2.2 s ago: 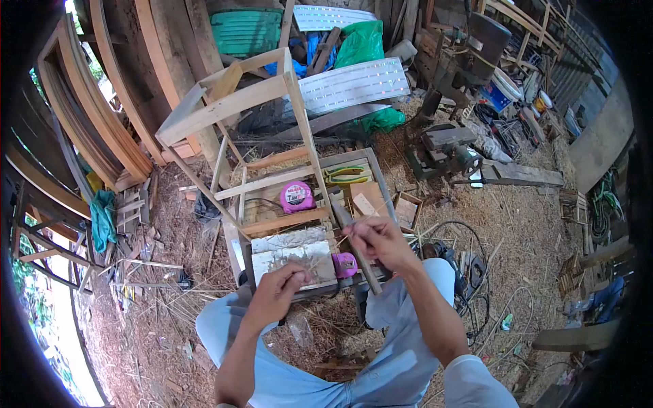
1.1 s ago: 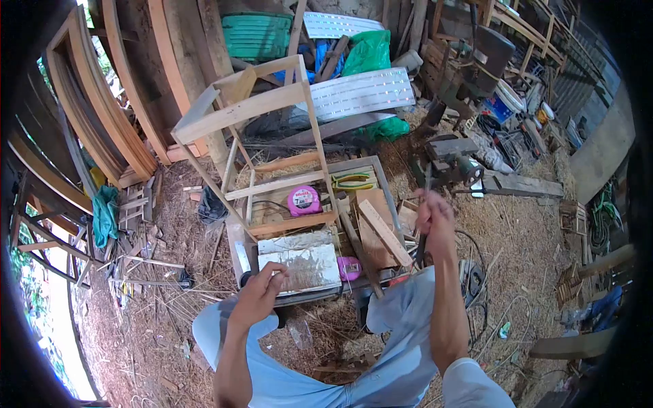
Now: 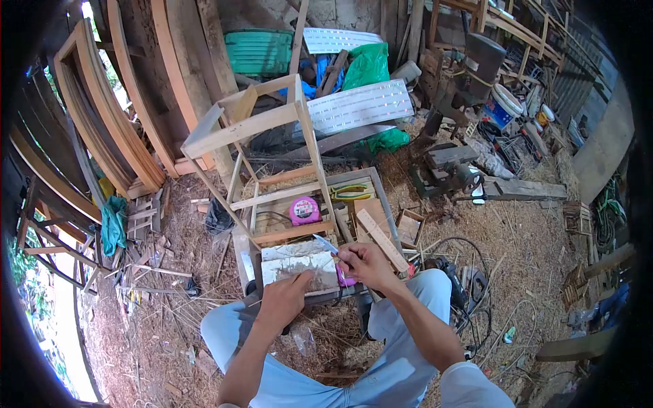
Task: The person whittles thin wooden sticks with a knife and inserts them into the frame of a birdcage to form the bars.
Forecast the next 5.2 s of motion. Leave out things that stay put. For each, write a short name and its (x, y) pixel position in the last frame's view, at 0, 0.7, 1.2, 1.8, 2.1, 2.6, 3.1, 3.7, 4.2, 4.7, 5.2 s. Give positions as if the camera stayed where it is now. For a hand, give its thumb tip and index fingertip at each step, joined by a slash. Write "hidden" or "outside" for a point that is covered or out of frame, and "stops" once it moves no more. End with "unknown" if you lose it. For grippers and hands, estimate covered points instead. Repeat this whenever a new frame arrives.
knife with dark handle: (345, 259) (339, 272) (368, 244) (362, 245) (352, 247) (354, 243) (365, 229) (358, 232) (357, 236) (347, 214) (351, 213)
thin wooden stick: hidden hidden (355, 244) (346, 243) (341, 243) (333, 242) (278, 111) (276, 131) (270, 125) hidden hidden
left hand: (303, 282)/(309, 273) (308, 283)/(315, 276) (297, 288)/(303, 280) (243, 269)/(251, 263) (236, 241)/(238, 233) (333, 244)/(331, 237) (299, 174)/(296, 166) (303, 170)/(303, 166) (307, 175)/(305, 173) (319, 193)/(318, 190) (317, 191)/(316, 188)
right hand: (340, 251)/(337, 259) (331, 262)/(327, 268) (362, 231)/(354, 236) (355, 244)/(350, 244) (343, 249)/(339, 253) (339, 248)/(333, 245) (352, 232)/(351, 226) (345, 234)/(344, 230) (347, 237)/(347, 230) (337, 211)/(337, 206) (340, 212)/(338, 204)

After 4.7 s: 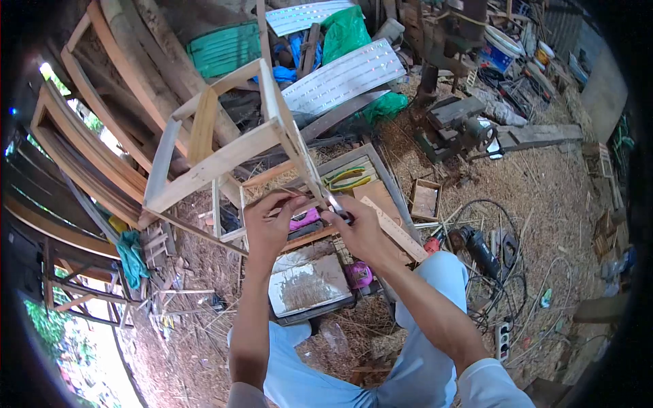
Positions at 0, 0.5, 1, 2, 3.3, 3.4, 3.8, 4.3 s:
knife with dark handle: (341, 212) (344, 210) (346, 213) (344, 210) (392, 202) stops
thin wooden stick: hidden hidden hidden hidden (254, 142) (257, 143) (280, 150) (291, 161)
left hand: (298, 198)/(297, 195) (295, 197)/(295, 193) (288, 197)/(289, 191) (313, 226)/(305, 222) (314, 226)/(318, 221) (316, 228)/(320, 223) (317, 228)/(320, 222) (323, 227)/(323, 222)
right hand: (328, 212)/(328, 205) (331, 212)/(327, 203) (331, 213)/(329, 204) (331, 211)/(329, 202) (382, 206)/(383, 202) stops

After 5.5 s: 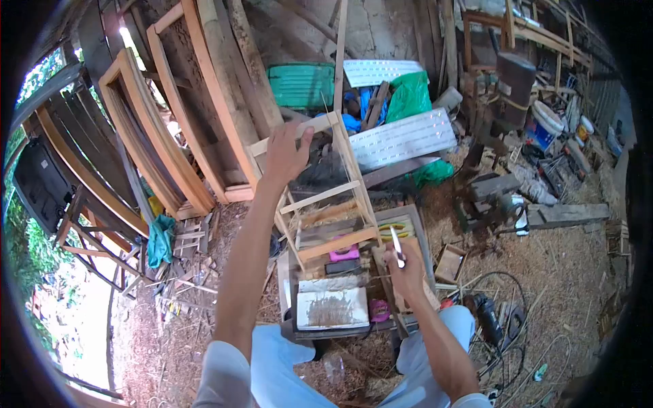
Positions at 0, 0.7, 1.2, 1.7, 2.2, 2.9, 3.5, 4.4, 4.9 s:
knife with dark handle: (399, 255) (422, 251) (343, 196) (341, 239) (370, 231) (378, 227) (372, 229) (386, 202) (385, 207)
wooden birdcage frame: (318, 194) (299, 171) (301, 244) (300, 268) (303, 257) (305, 255) (301, 259) (309, 252) (309, 253)
left hand: (307, 129)/(292, 114) (298, 126)/(291, 106) (286, 234)/(287, 209) (320, 270)/(307, 256) (318, 235)/(306, 217) (311, 219)/(305, 208) (302, 224)/(302, 209) (307, 238)/(306, 232) (316, 232)/(323, 230)
right hand: (389, 252)/(391, 246) (415, 243)/(414, 232) (319, 207)/(318, 190) (323, 249)/(326, 237) (328, 241)/(339, 205) (327, 232)/(353, 208) (320, 235)/(353, 210) (328, 218)/(361, 194) (328, 222)/(361, 198)

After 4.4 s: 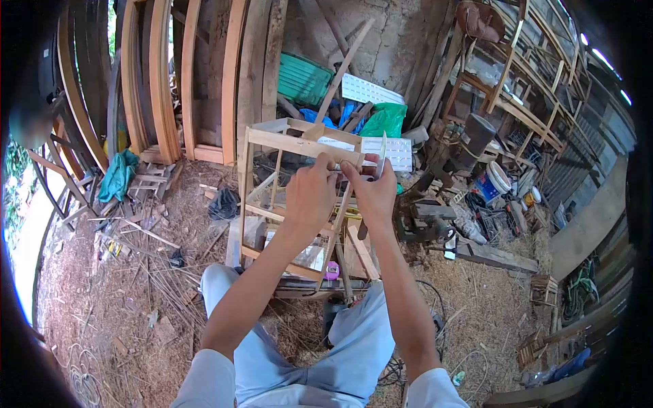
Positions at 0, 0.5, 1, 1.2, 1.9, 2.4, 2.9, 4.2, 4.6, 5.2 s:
knife with dark handle: (381, 165) (380, 167) (376, 177) (366, 177) (364, 163) (370, 119) (367, 126) stops
wooden birdcage frame: (300, 199) (298, 200) (299, 199) (298, 198) (302, 193) (307, 178) (308, 171) stops
thin wooden stick: hidden hidden (338, 189) (339, 186) (342, 190) (344, 177) (344, 172) stops
left hand: (329, 172)/(328, 168) (337, 169)/(339, 171) (331, 176)/(334, 173) (329, 175)/(332, 171) (339, 177)/(340, 162) (345, 138)/(346, 128) (340, 131)/(345, 123) (333, 133)/(339, 127) (334, 132)/(339, 127) (341, 131)/(347, 132)
right hand: (346, 164)/(364, 159) (345, 166)/(365, 160) (351, 172)/(362, 161) (347, 175)/(352, 171) (348, 163)/(354, 157) (354, 119)/(354, 115) (354, 109)/(349, 106) (352, 108)/(348, 105) stops

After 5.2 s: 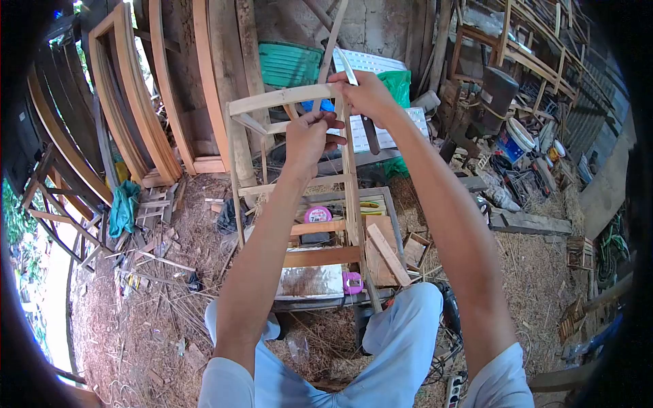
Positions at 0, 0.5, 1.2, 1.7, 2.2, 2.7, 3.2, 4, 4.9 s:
knife with dark handle: (359, 100) (358, 100) (359, 100) (358, 99) (382, 102) (371, 195) (368, 182) (349, 164) (400, 207)
wooden birdcage frame: (294, 173) (293, 174) (292, 177) (293, 177) (294, 177) (293, 190) (292, 182) (293, 170) (319, 172)
thin wooden stick: (343, 168) (343, 169) (344, 169) (344, 170) (344, 180) (345, 189) (341, 183) hidden hidden
left hand: (329, 115)/(339, 115) (321, 105)/(329, 102) (325, 103)/(331, 104) (329, 106)/(334, 107) (345, 226)/(342, 220) (335, 253)/(340, 241) (334, 239)/(337, 230) (258, 216)/(246, 197) (262, 206)/(257, 187)
right hand: (335, 82)/(332, 81) (333, 82)/(328, 82) (336, 84)/(330, 86) (335, 86)/(330, 88) (367, 100)/(371, 95) (357, 190)/(357, 185) (353, 175)/(351, 171) (338, 163)/(348, 156) (385, 205)/(390, 179)

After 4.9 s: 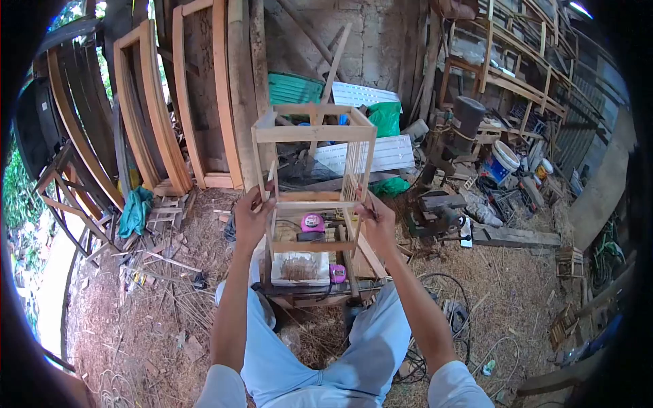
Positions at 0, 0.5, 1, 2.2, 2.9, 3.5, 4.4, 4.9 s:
knife with dark handle: (368, 205) (365, 220) (370, 219) hidden (263, 314) (255, 315) (256, 314) (244, 303)
wooden birdcage frame: (313, 182) (324, 188) (326, 192) (360, 207) stops
thin wooden stick: hidden hidden hidden hidden (206, 308) (203, 303) (227, 317) (219, 307)
left hand: (273, 199)/(271, 186) (327, 224)/(320, 209) (351, 210)/(356, 215) (228, 287)/(225, 285) (234, 320)/(232, 320) (221, 321)/(220, 320) (253, 323)/(251, 323) (239, 313)/(240, 311)
right hand: (357, 203)/(361, 185) (358, 217)/(360, 205) (363, 218)/(364, 206) (288, 327)/(283, 324) (262, 318)/(263, 319) (256, 317)/(256, 317) (253, 317)/(257, 317) (240, 308)/(245, 309)

